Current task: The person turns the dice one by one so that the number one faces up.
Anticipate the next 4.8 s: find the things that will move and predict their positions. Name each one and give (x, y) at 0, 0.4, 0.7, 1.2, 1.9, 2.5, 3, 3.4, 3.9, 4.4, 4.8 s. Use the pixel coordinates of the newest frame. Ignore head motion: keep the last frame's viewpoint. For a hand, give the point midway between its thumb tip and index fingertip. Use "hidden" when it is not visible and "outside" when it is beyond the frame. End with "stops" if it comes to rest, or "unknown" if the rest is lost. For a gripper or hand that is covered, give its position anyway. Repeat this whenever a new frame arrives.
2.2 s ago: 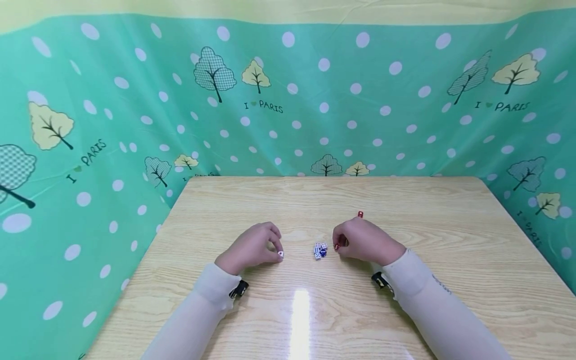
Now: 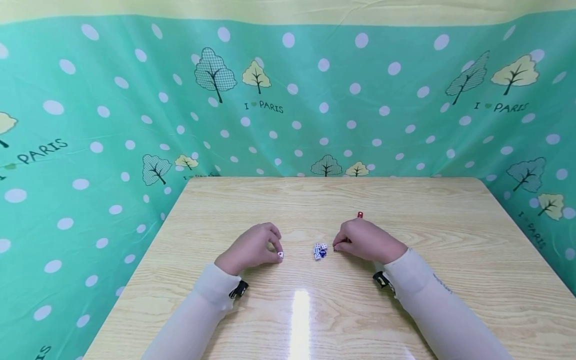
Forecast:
right hand: (332, 252) (335, 248) (335, 252) (334, 253) (348, 251) (344, 253) (338, 254) (335, 261) (336, 261) stops

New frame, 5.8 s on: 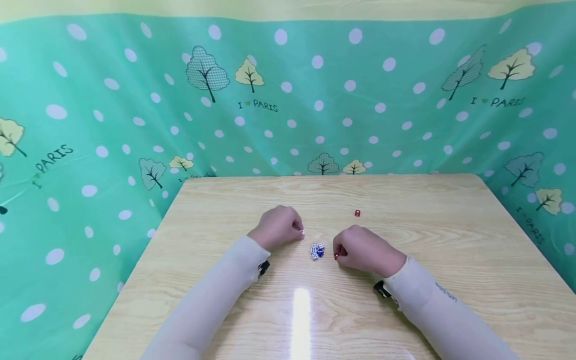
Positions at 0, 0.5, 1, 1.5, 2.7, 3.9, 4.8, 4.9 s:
white die: (302, 232) (338, 217) (351, 213) stops
left hand: (299, 236) (336, 220) (350, 217) (343, 214) (312, 260) (309, 259) (305, 260) (304, 261)

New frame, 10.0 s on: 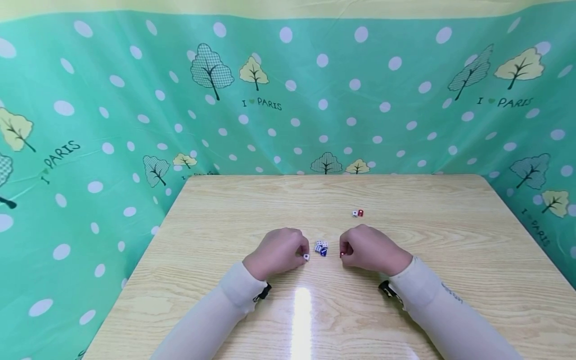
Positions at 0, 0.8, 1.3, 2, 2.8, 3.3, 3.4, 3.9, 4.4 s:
red die: (342, 254) (342, 254) (342, 249) (348, 216) stops
white die: (306, 257) (305, 256) (305, 256) (302, 255) (293, 252) stops
left hand: (302, 260) (301, 260) (300, 259) (298, 259) (288, 256) stops
right hand: (343, 259) (344, 259) (344, 253) (350, 221) (352, 217) (346, 220) (344, 224) (329, 245) (323, 253)

